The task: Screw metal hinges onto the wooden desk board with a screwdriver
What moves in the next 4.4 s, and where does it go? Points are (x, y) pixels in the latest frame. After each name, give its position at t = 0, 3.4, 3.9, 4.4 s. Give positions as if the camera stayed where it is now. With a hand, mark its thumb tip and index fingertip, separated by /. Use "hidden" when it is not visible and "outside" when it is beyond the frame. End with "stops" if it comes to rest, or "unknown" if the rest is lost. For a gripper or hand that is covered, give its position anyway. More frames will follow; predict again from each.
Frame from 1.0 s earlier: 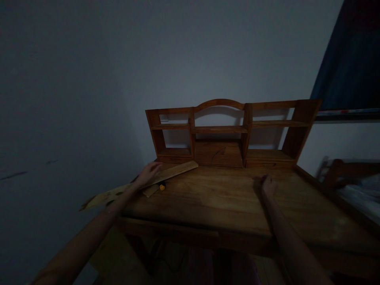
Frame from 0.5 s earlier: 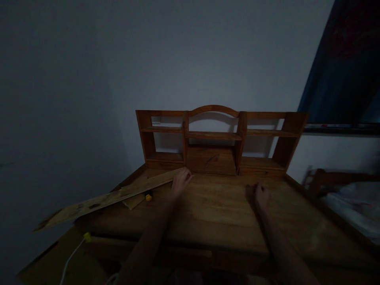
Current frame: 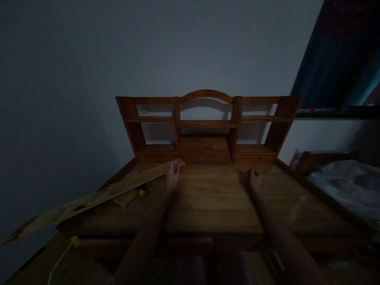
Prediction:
right hand: (252, 170)/(247, 174) (185, 205)/(171, 191) (185, 205)/(174, 189) (186, 209)/(176, 192)

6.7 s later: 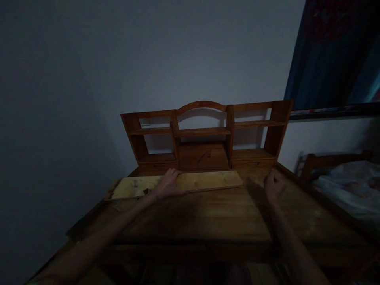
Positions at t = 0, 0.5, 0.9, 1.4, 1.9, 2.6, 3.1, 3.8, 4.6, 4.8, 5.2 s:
long wooden plank: (177, 184) (202, 187) (199, 188) stops
left hand: (186, 193)/(183, 175) (207, 197)/(202, 180) (205, 197)/(202, 181) (205, 196)/(203, 181) (202, 184)/(204, 182) (204, 198)/(202, 181) (203, 198)/(201, 180) (203, 197)/(202, 181) stops

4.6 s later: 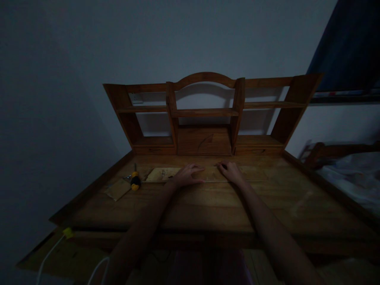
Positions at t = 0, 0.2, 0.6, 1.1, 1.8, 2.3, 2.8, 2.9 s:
left hand: (204, 182)/(205, 169) (204, 182)/(205, 169) (204, 182)/(204, 168) (204, 181)/(204, 169) (142, 175)/(142, 170) (123, 195)/(114, 182) stops
right hand: (219, 165)/(217, 166) (219, 165)/(218, 166) (220, 165)/(218, 166) (219, 165)/(218, 166) (223, 163)/(221, 164) (226, 162)/(224, 163) stops

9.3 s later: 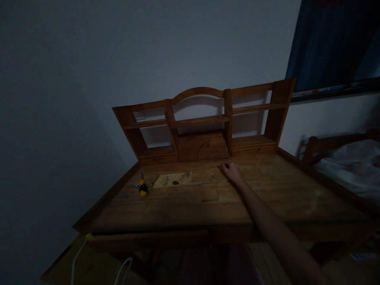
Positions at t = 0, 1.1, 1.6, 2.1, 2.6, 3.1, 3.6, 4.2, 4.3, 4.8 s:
small metal hinge: (123, 196) (123, 196) (126, 189) (128, 183) (199, 159) (207, 164) stops
right hand: (223, 165)/(222, 167) (223, 165)/(222, 166) (223, 165)/(222, 166) (222, 166)/(221, 168) (220, 164)/(220, 167) (211, 167)/(210, 166) (210, 168)/(208, 165) (211, 166)/(208, 167) (211, 166)/(208, 166) (211, 166)/(209, 163)

